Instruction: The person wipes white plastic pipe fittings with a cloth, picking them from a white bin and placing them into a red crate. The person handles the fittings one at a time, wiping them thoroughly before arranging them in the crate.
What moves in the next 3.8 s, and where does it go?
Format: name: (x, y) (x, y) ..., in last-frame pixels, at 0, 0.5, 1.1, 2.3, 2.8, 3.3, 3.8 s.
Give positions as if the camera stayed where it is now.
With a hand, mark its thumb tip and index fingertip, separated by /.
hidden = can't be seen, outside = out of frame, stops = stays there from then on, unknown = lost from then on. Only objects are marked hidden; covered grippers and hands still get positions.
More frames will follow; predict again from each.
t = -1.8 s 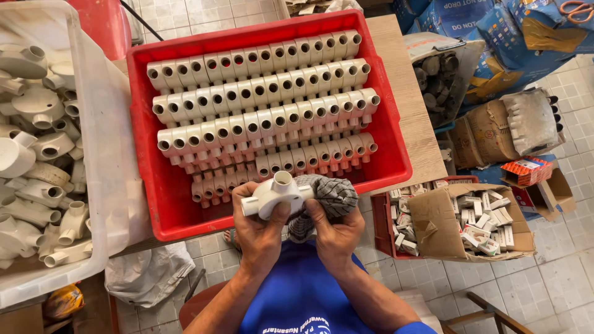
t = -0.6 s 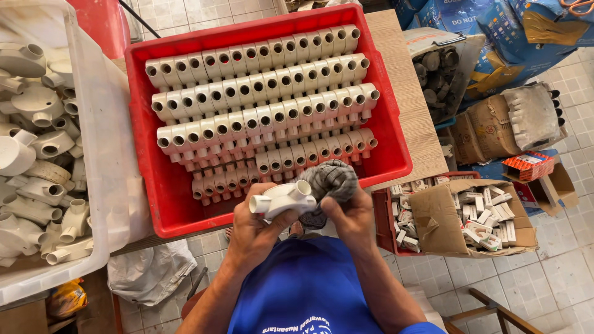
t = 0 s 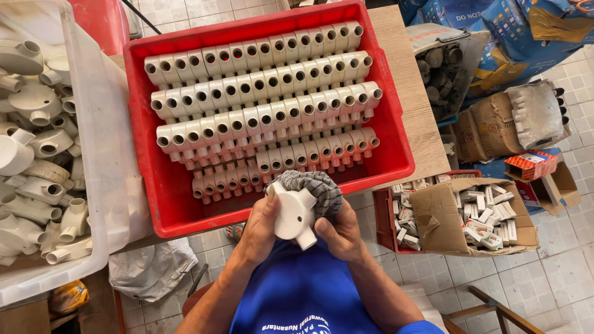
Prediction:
gray checkered cloth: (317, 188) (320, 188) (325, 189) (343, 172) (312, 178) stops
white three-way pipe fitting: (293, 213) (296, 209) (286, 206) (184, 214) (139, 215) (209, 164) (244, 162)
left hand: (274, 196)/(299, 231) (307, 208)/(297, 187) (277, 212)/(296, 188) (209, 252)/(196, 193) (179, 240)/(132, 189) (185, 214)/(174, 178) (254, 179)/(259, 172)
right hand: (317, 221)/(305, 198) (309, 214)/(316, 205) (333, 244)/(325, 192) (341, 161)/(347, 155) (187, 220)/(187, 174) (223, 173)/(228, 161) (249, 177)/(248, 169)

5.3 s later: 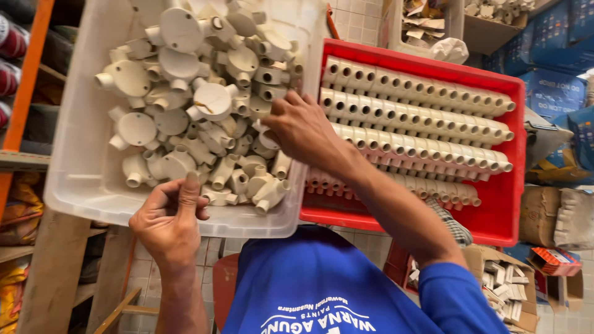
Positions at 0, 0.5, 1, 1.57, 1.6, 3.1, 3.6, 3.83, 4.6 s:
gray checkered cloth: (451, 224) (451, 224) (451, 224) (451, 216) (449, 219) (499, 189) (460, 207) (440, 217) (488, 224)
white three-way pipe fitting: (269, 138) (271, 136) (257, 148) (376, 206) (379, 205) (428, 183) (424, 191) (411, 188) (414, 203)
left hand: (196, 181)/(196, 188) (184, 173)/(192, 196) (229, 167)/(219, 144) (385, 208)/(381, 187) (388, 208)/(384, 187) (456, 205)/(435, 163) (426, 192)/(421, 180) (424, 186)/(419, 186) (422, 190)/(423, 195)
right hand: (268, 141)/(272, 135) (274, 128)/(275, 129) (272, 154)/(253, 144) (431, 228)/(438, 227) (434, 230)/(437, 232) (466, 225)/(457, 178) (441, 210)/(439, 196) (418, 223)/(420, 207) (456, 221)/(456, 219)

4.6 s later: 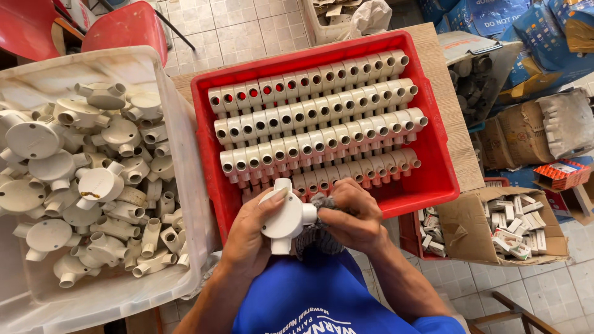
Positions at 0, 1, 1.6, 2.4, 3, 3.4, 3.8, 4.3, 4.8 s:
gray checkered cloth: (321, 223) (314, 227) (318, 228) (323, 196) (302, 218) (298, 221) (294, 196) (332, 210) (314, 225)
white three-way pipe fitting: (283, 215) (283, 199) (302, 207) (314, 235) (261, 205) (280, 213) (300, 227) (307, 210) (286, 197)
left hand: (284, 200)/(295, 202) (298, 214)/(274, 198) (298, 201)/(304, 182) (348, 266)/(322, 237) (270, 209)/(280, 185) (282, 230)/(307, 208) (286, 241)/(292, 210) (314, 228)/(307, 200) (281, 204)/(282, 184)
right hand: (319, 221)/(321, 217) (312, 222)/(315, 204) (322, 230)/(323, 227) (339, 201)/(329, 194) (332, 239)/(322, 235) (294, 277)/(273, 245) (299, 256)/(315, 202) (335, 224)/(322, 217) (310, 232)/(315, 209)

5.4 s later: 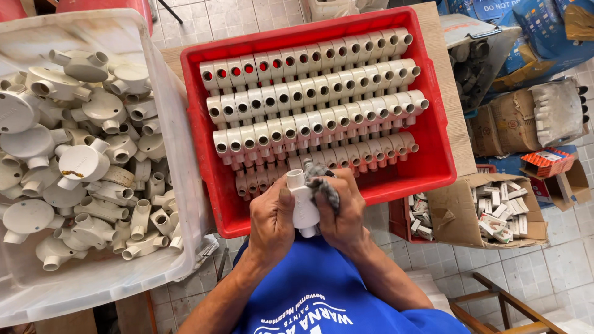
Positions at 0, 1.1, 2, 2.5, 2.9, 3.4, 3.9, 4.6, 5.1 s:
gray checkered cloth: (322, 184) (328, 182) (311, 201) (330, 206) (333, 209) (381, 183) (364, 183) (362, 178) (370, 175)
white three-way pipe fitting: (303, 202) (308, 214) (278, 201) (303, 211) (304, 198) (266, 180) (272, 176) (283, 171) (283, 169)
left hand: (289, 195)/(306, 178) (322, 221)/(314, 199) (304, 207)/(275, 181) (315, 220)/(309, 173) (308, 202)/(314, 189) (270, 180)/(256, 172) (282, 178)/(276, 180) (292, 174)/(289, 181) (298, 174)/(281, 177)
right hand: (319, 198)/(315, 187) (328, 186)/(311, 187) (291, 243)/(297, 193) (305, 224)/(294, 187) (343, 183)/(329, 200) (374, 155)/(388, 141) (368, 165)/(386, 150) (357, 179)/(371, 161) (345, 181)/(353, 167)

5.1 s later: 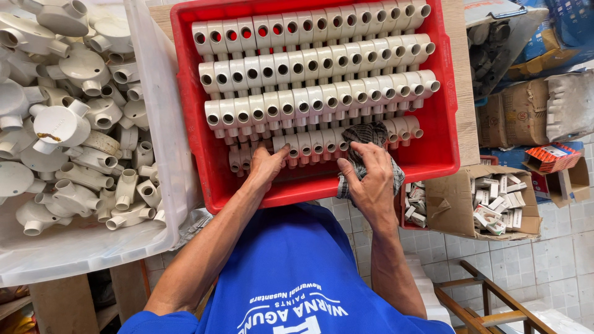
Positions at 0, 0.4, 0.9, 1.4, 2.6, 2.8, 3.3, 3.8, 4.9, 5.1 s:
gray checkered cloth: (369, 158) (372, 171) (372, 171) (372, 171) (384, 178) (339, 157) (391, 184) (371, 169) (355, 159) (354, 167)
white three-way pipe fitting: hidden hidden (130, 212) (171, 202) (297, 161) (316, 172) (349, 184) (367, 197) (366, 170) (363, 164)
left hand: (294, 152)/(276, 154) (274, 145)/(267, 151) (38, 215)/(48, 196) outside (279, 160)/(294, 138) (326, 167)/(363, 150) (303, 178)/(362, 156) (359, 199)/(383, 173) (378, 192)/(368, 141) (383, 200)/(384, 165)
right hand: (342, 163)/(352, 148) (311, 179)/(317, 161) (136, 183)/(136, 178) (192, 203)/(185, 202) (419, 189)/(410, 187) (334, 214)/(341, 170) (396, 179)/(378, 153) (423, 148)/(401, 152) (358, 171)/(362, 146) (363, 192)/(376, 147)

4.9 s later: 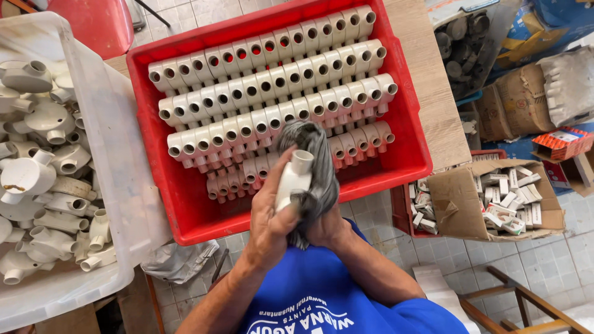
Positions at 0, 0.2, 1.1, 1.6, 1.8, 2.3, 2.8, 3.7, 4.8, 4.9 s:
gray checkered cloth: (314, 172) (309, 181) (314, 189) (339, 191) (338, 185) (333, 195) (309, 200) (332, 191) (358, 184) (355, 184)
white three-way pipe fitting: (294, 184) (300, 177) (274, 200) (307, 205) (315, 210) (301, 211) (288, 207) (311, 240) (238, 176) (238, 177)
left hand: (300, 205)/(298, 153) (305, 213)/(315, 175) (237, 201)/(279, 186) (276, 219)/(313, 203) (308, 234)/(309, 200) (318, 231)/(295, 200) (292, 223)/(283, 203) (311, 253)/(306, 226) (244, 186)/(237, 174) (244, 184)/(237, 173)
right hand: (310, 184)/(313, 158) (311, 206)/(321, 158) (319, 198)/(323, 180) (351, 187)/(342, 175) (348, 179)/(339, 166) (333, 205)/(327, 197) (296, 231)/(304, 207) (359, 178)/(340, 200) (391, 153)/(367, 166) (388, 156)/(367, 170)

